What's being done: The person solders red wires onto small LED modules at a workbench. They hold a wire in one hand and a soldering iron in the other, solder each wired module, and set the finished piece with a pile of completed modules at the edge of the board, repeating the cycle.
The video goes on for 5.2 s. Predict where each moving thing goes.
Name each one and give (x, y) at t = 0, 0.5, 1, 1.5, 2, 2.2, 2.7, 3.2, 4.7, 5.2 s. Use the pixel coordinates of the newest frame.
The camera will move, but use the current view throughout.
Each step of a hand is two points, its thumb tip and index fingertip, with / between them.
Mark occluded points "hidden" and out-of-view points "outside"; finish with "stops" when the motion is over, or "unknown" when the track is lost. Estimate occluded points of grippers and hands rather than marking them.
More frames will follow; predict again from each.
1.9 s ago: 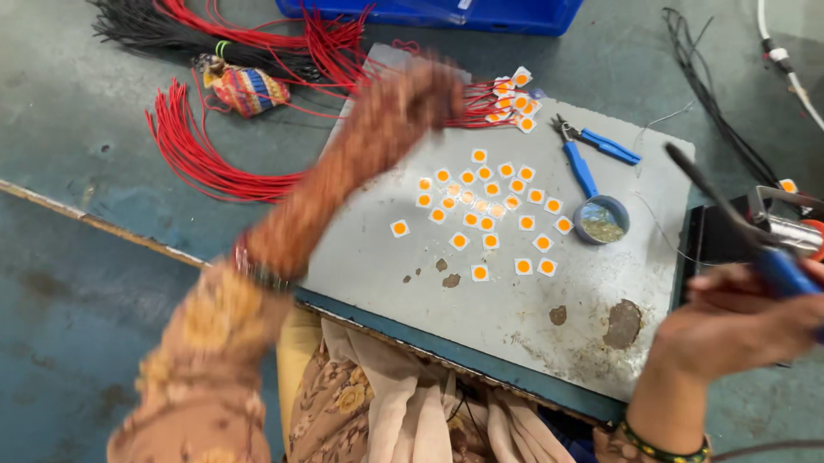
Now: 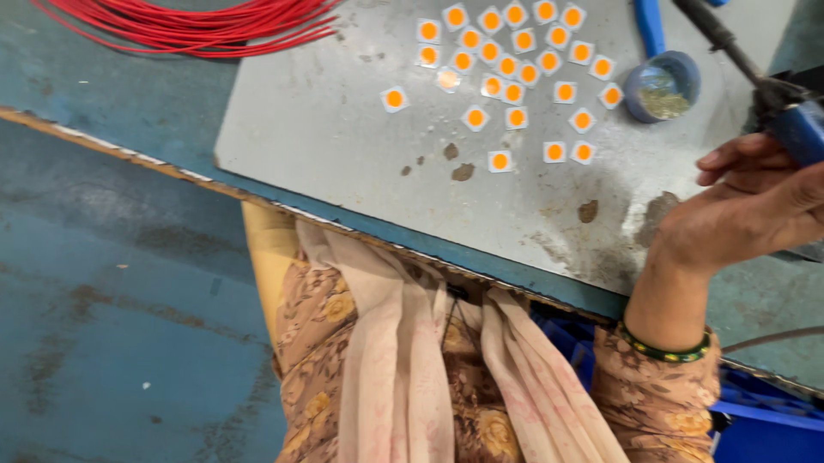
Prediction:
blue-handled soldering iron: (785, 113) (806, 129) (800, 149) (779, 158) (772, 159) (766, 158) (766, 148) (719, 103) (703, 193) (626, 214)
white and orange LED module: (500, 162) (500, 162) (500, 162) (500, 162) (489, 182) (482, 184) stops
right hand: outside/(763, 163) outside outside/(802, 165) (821, 228)/(747, 193) (812, 244)/(734, 215) (789, 245)/(719, 220) (778, 235)/(719, 216) (751, 212)/(706, 204) (795, 231)/(773, 186) (622, 241)/(612, 184)

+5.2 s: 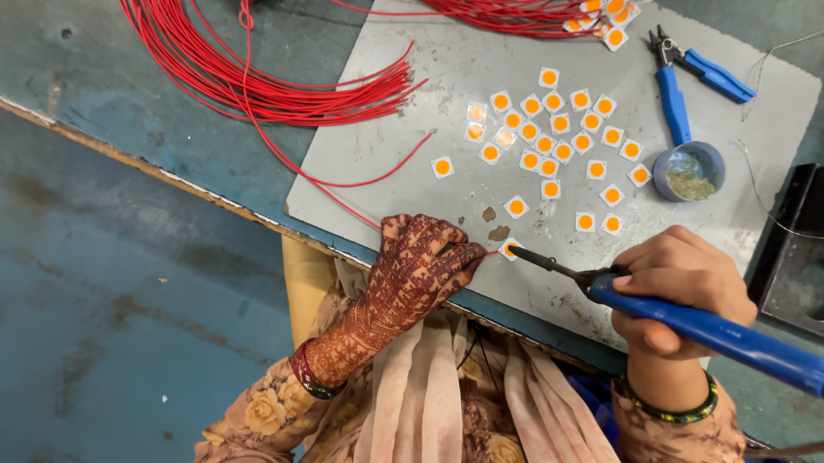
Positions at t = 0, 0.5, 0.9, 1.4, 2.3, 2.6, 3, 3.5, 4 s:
blue-handled soldering iron: (650, 306) (640, 310) (635, 308) (637, 310) (593, 345) (640, 317) (617, 323) (607, 315) (587, 327)
left hand: (471, 264)/(476, 248) (474, 265)/(479, 250) (475, 264)/(479, 250) (477, 264)/(481, 248) (481, 260)/(484, 245) (481, 258)/(481, 245) (482, 259)/(481, 245) stops
right hand: (647, 334)/(638, 273) (618, 334)/(621, 277) (617, 331)/(621, 276) (627, 330)/(629, 275) (547, 352)/(569, 294) (638, 336)/(637, 279) (596, 342)/(602, 277) (578, 330)/(590, 274) (549, 332)/(571, 280)

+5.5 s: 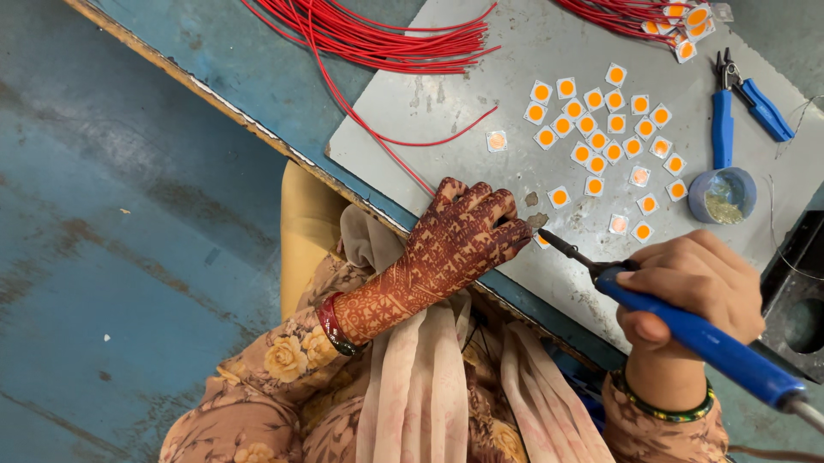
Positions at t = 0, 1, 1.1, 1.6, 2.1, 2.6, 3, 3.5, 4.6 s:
blue-handled soldering iron: (650, 309) (724, 301) (755, 298) (744, 307) (775, 297) (778, 265) (771, 274) (757, 284) (686, 252)
white and orange LED module: (497, 141) (497, 141) (497, 141) (497, 141) (497, 141) (497, 141) (518, 169) (525, 185) (525, 185)
single red wire: (375, 138) (375, 138) (373, 137) (375, 135) (376, 130) (483, 207) stops
single red wire: (354, 117) (354, 117) (354, 117) (354, 117) (354, 117) (354, 117) (354, 117) (354, 117) (371, 128)
left hand: (517, 240)/(516, 231) (517, 241)/(518, 231) (517, 243)/(519, 231) (517, 246)/(518, 229) (518, 253)/(521, 234) (476, 162)/(471, 118) (501, 180)/(511, 155) (487, 183)/(512, 152) (493, 197)/(493, 184)
right hand: (639, 322)/(640, 271) (801, 357)/(781, 311) (823, 361)/(798, 321) outside/(784, 314) outside/(775, 325) (821, 339)/(750, 305) (812, 347)/(741, 303) outside/(768, 295) (735, 296)/(732, 239)

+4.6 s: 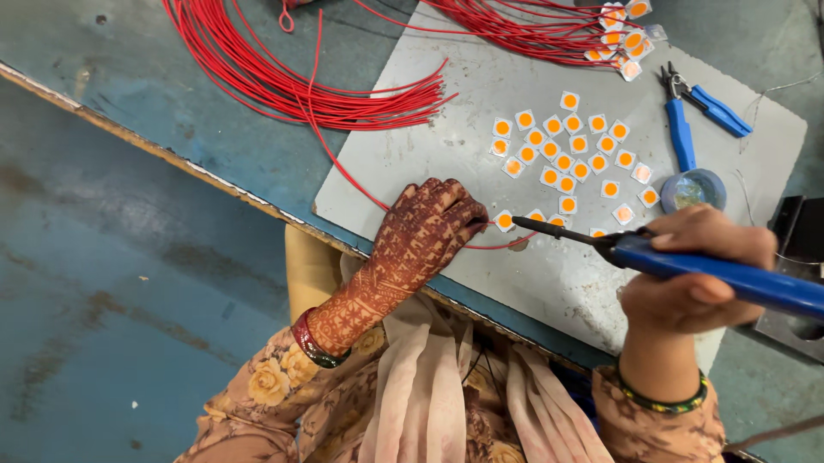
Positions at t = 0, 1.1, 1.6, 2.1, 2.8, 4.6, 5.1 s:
blue-handled soldering iron: (663, 262) (612, 257) (594, 240) (728, 269) outside (638, 265) (631, 264)
white and orange LED module: (558, 223) (558, 223) (558, 223) (558, 223) (577, 201) hidden hidden
white and orange LED module: (505, 221) (505, 221) (505, 221) (505, 221) (537, 226) hidden hidden
single red wire: (463, 247) (463, 247) (463, 247) (463, 247) (509, 230) hidden hidden
left hand: (479, 228)/(478, 215) (476, 225)/(483, 213) (484, 221)/(482, 211) (484, 221)/(482, 209) (456, 233)/(473, 215) unknown
right hand: (712, 303)/(706, 243) (598, 268)/(612, 220) (561, 241)/(589, 215) (815, 313)/(782, 273) outside (638, 289)/(645, 258) (634, 288)/(642, 257)

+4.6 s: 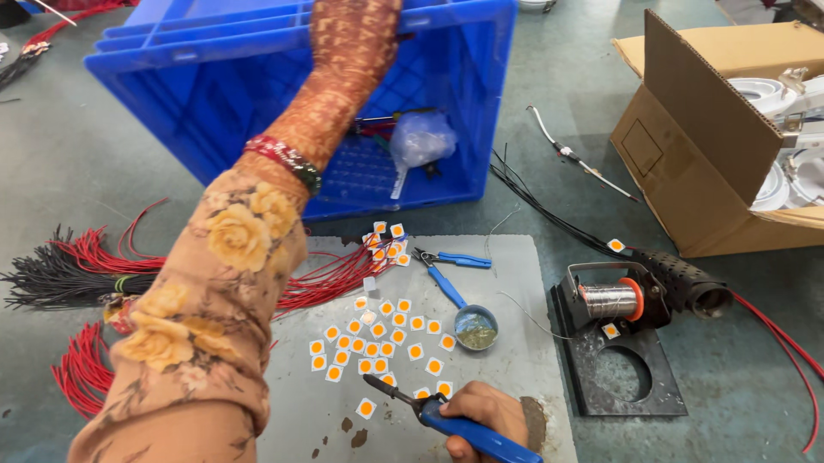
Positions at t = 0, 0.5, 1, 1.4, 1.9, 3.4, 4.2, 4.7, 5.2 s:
blue-handled soldering iron: (444, 418) (448, 417) (462, 401) (482, 384) (467, 396) (472, 392) (479, 396) (484, 383) (475, 381)
blue plastic crate: hidden hidden (476, 82) (461, 75) (431, 120) stops
bunch of red-wired LED modules: (328, 277) (328, 277) (328, 277) (328, 277) (328, 277) (307, 276) (308, 287) (300, 281) (289, 289)
right hand: (448, 444)/(454, 406) (455, 441)/(460, 403) (467, 423)/(472, 388) (487, 399)/(488, 370) (469, 409)/(477, 376) (484, 402)/(483, 375) (488, 411)/(492, 376) (494, 394)/(496, 364) (481, 402)/(496, 367)

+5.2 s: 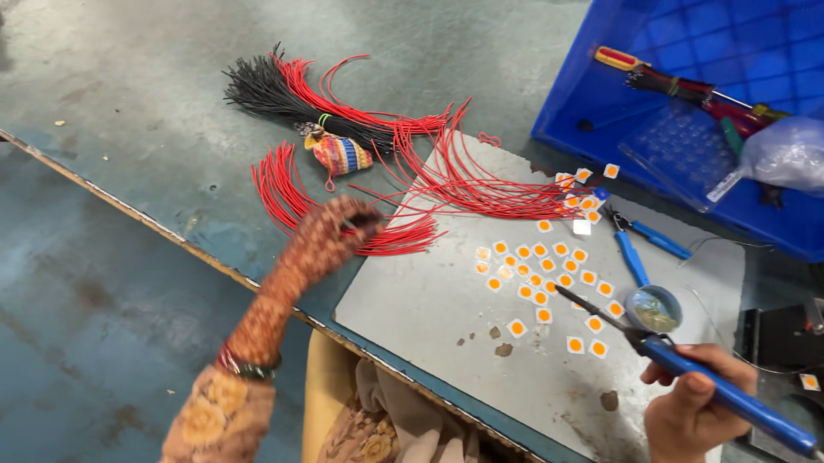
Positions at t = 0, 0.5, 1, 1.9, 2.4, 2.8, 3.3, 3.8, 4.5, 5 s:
blue-handled soldering iron: (676, 361) (765, 378) (792, 392) (773, 385) (769, 379) (753, 352) (753, 370) (755, 371) (720, 357) (691, 361)
white and orange LED module: (599, 349) (599, 349) (599, 349) (599, 349) (533, 389) (527, 393) (525, 395) (521, 378) stops
left hand: (379, 231)/(374, 213) (497, 344)/(514, 303) (595, 361)/(616, 305) (533, 400)/(545, 372) (541, 402)/(531, 368) (486, 369)/(496, 355) (520, 416)/(533, 387) (509, 407)/(519, 368) (393, 257)/(387, 238) (383, 249)/(381, 240)
right hand: (697, 384)/(692, 359) outside/(782, 383) outside/(811, 394) (823, 434)/(797, 391) (823, 435)/(802, 391) (805, 418)/(744, 391) (805, 432)/(756, 383) (797, 426)/(745, 383) (770, 415)/(712, 393) (730, 399)/(712, 369)

